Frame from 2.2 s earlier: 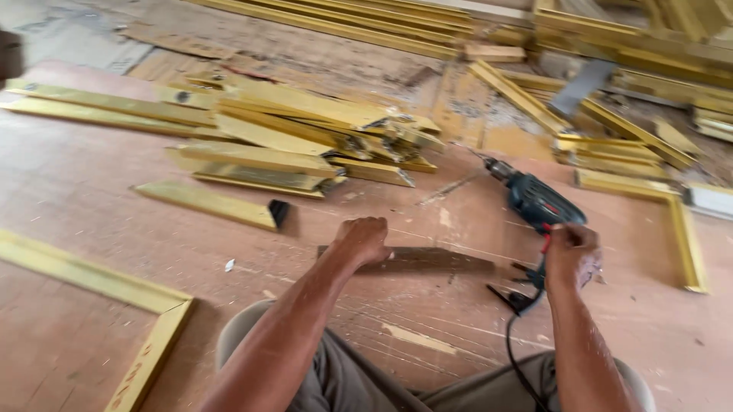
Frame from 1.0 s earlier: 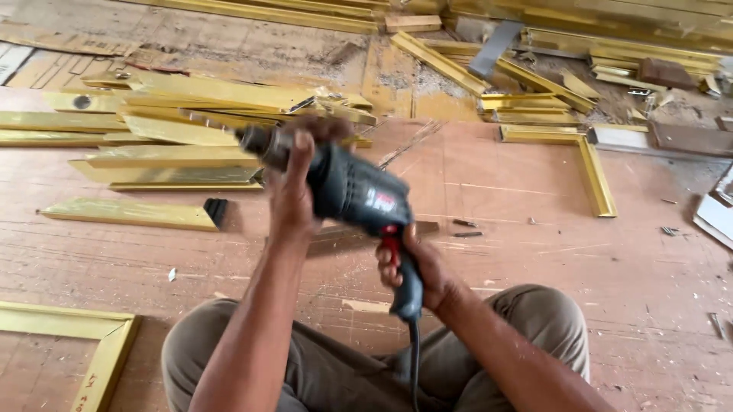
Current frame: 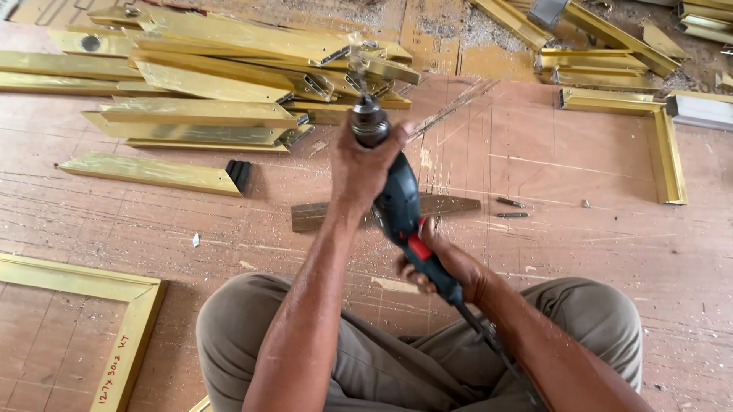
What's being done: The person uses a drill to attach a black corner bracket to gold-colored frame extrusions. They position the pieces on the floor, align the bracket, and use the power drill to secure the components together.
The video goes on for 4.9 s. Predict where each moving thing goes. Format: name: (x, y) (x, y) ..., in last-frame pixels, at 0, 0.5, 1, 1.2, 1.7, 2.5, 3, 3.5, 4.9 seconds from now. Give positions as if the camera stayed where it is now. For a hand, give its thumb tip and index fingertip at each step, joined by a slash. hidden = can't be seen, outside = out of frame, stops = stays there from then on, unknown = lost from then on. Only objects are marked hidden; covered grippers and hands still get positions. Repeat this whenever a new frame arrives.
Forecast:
blue corded power drill: (395, 197) (317, 140) (318, 148) (328, 164) (360, 184) (357, 182) (357, 181) (361, 181) (393, 178)
black chuck key: (486, 335) (448, 258) (462, 222) (482, 190) (468, 174) (464, 171) (476, 163) (472, 172) (463, 151)
long twist drill bit: (360, 76) (158, 94) (188, 83) (231, 76) (289, 96) (283, 95) (284, 86) (290, 81) (372, 72)
left hand: (406, 130)/(384, 123) (252, 87)/(254, 89) (254, 85)/(240, 91) (284, 92)/(270, 110) (326, 113)/(303, 134) (327, 120)/(305, 133) (328, 115)/(307, 128) (328, 113)/(305, 125) (383, 111)/(366, 99)
right hand: (433, 220)/(396, 238) (500, 209)/(451, 223) (451, 247)/(462, 195) (470, 195)/(476, 170) (493, 180)/(497, 170) (465, 172)/(471, 169) (474, 168)/(478, 163) (466, 178)/(474, 169) (477, 140)/(478, 126)

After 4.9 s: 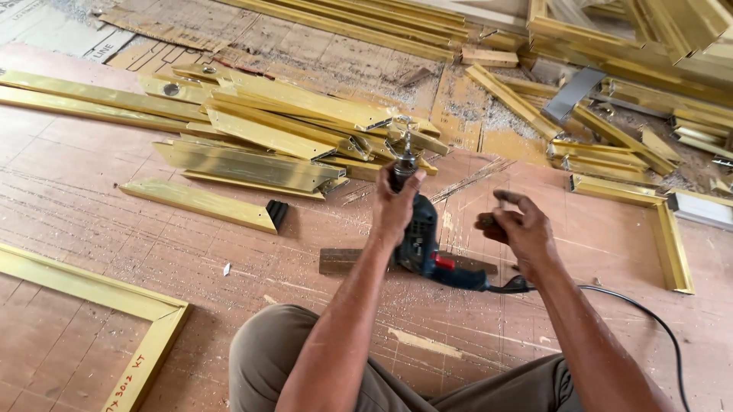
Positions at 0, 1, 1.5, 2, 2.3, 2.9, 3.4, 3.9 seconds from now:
blue corded power drill: (419, 235) (433, 227) (434, 229) (443, 231) (443, 231) (444, 230) (451, 229) (454, 227)
black chuck key: (490, 219) (457, 182) (441, 178) (460, 176) (462, 174) stops
long twist drill bit: (408, 141) (425, 138) (429, 141) (439, 144) (439, 146) (444, 145) (450, 135) (446, 145)
left hand: (420, 175)/(403, 163) (434, 185)/(427, 152) (434, 190)/(429, 161) (449, 196)/(432, 161) (454, 197)/(435, 163) (453, 196)/(436, 164) (455, 185)/(444, 157) (455, 185)/(444, 154)
right hand: (499, 210)/(499, 198) (470, 177)/(459, 180) (454, 178)/(443, 179) (471, 169)/(462, 177) (465, 166)/(469, 179) (465, 163)/(466, 182) (474, 154)/(468, 172) (465, 152)/(464, 175)

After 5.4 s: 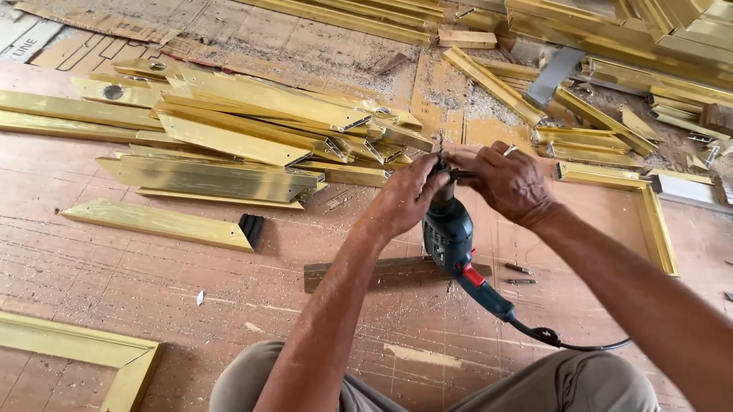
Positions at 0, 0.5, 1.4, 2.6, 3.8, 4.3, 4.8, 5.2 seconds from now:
long twist drill bit: (441, 149) (441, 158) (440, 162) (440, 158) (468, 103) (518, 232) (528, 266) (528, 266)
left hand: (446, 181)/(440, 159) (444, 169)/(444, 166) (445, 166)/(446, 167) (444, 169)/(442, 169) (453, 181)/(441, 159) (450, 184)/(434, 164) (446, 182)/(432, 165) (446, 189)/(431, 170)
right hand: (460, 180)/(456, 158) (465, 167)/(463, 174) (470, 183)/(465, 184) (481, 177)/(474, 185) (480, 77)/(486, 80) (530, 237)/(533, 231) (554, 219)/(560, 211) (505, 277)/(506, 258)

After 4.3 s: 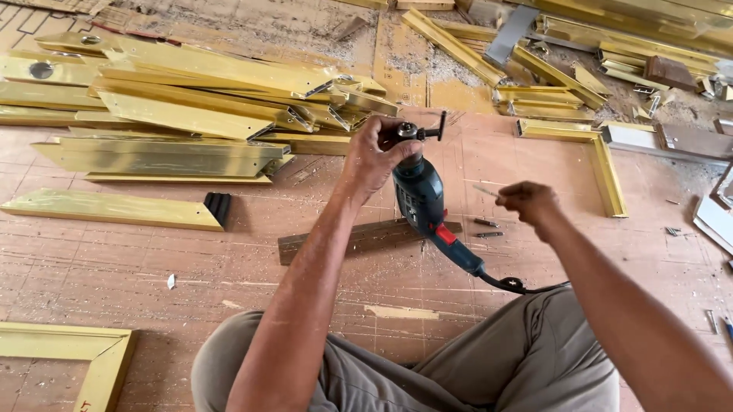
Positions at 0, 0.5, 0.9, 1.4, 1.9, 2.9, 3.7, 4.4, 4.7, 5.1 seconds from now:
blue corded power drill: (420, 197) (420, 191) (420, 200) (421, 200) (422, 201) (421, 207) (430, 208) (434, 213) (436, 215) (443, 219)
black chuck key: (435, 130) (434, 126) (433, 136) (439, 135) (434, 141) hidden hidden (487, 162) (455, 156) (464, 158)
long twist drill bit: (488, 191) (494, 218) stops
left hand: (418, 147)/(402, 128) (414, 145)/(399, 130) (414, 152)/(399, 135) (413, 162)/(407, 134) (421, 167)/(406, 138) (434, 169)/(410, 133) (428, 179)/(422, 144) (445, 180)/(410, 151) (443, 181)/(409, 149) (451, 192)/(416, 143)
right hand: (501, 199)/(504, 192) (521, 176)/(527, 168) (473, 231)/(472, 212) (470, 168)/(460, 153) (436, 136)/(438, 141) (496, 240)/(491, 244) (451, 260)/(456, 242) (436, 169)/(451, 142) (414, 166)/(423, 146) (427, 174)/(428, 155)

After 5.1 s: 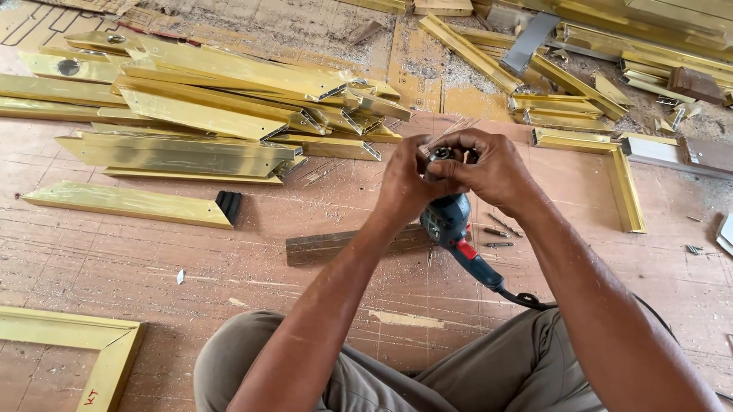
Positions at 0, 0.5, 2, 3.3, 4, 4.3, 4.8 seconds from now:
black chuck key: (470, 156) (475, 146) (534, 213) stops
short metal bit: (496, 232) (496, 232) (488, 227) (487, 204) (461, 127) (455, 127) (452, 128)
left hand: (456, 190)/(422, 140) (453, 183)/(427, 151) (460, 184)/(442, 156) (457, 180)/(438, 149) (466, 181)/(441, 152) (456, 179)/(441, 142) (457, 179)/(439, 145)
right hand: (431, 171)/(433, 152) (440, 167)/(437, 148) (490, 235)/(491, 231) (489, 208)/(495, 207) (455, 132)/(457, 127) (447, 134)/(452, 128) (446, 135)/(449, 133)

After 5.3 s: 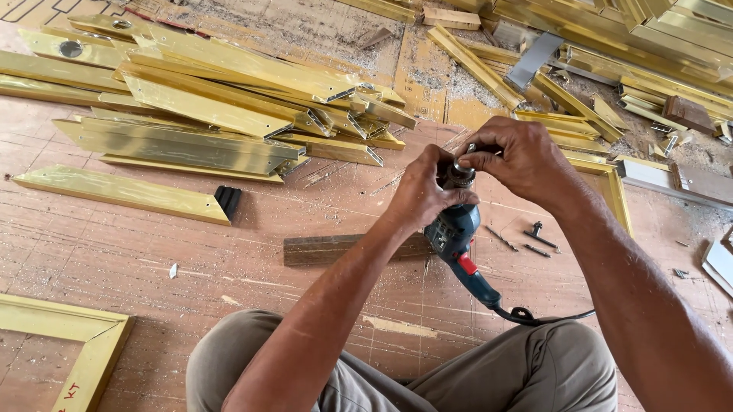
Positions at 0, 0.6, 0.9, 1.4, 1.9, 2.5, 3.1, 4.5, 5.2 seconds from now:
black chuck key: (539, 235) (539, 235) (539, 235) (539, 235) (539, 235) (539, 235) (539, 234) (484, 174) (476, 186)
short metal bit: (470, 152) (474, 156) (473, 159) (475, 160) (476, 161) (478, 160) (476, 153) (454, 165) (445, 167)
left hand: (473, 198)/(453, 164) (473, 193)/(462, 159) (480, 200)/(447, 162) (480, 200)/(454, 154) (479, 200)/(464, 176) (477, 196)/(465, 175) (476, 194)/(463, 171) (471, 199)/(460, 176) (464, 215)/(459, 183)
right hand: (462, 164)/(464, 157) (483, 149)/(478, 147) (480, 152)/(476, 149) (480, 153)/(481, 153) (480, 155)/(480, 153) (492, 171)/(490, 158) (540, 239)/(540, 233) (483, 193)/(478, 191) (484, 193)/(466, 193)

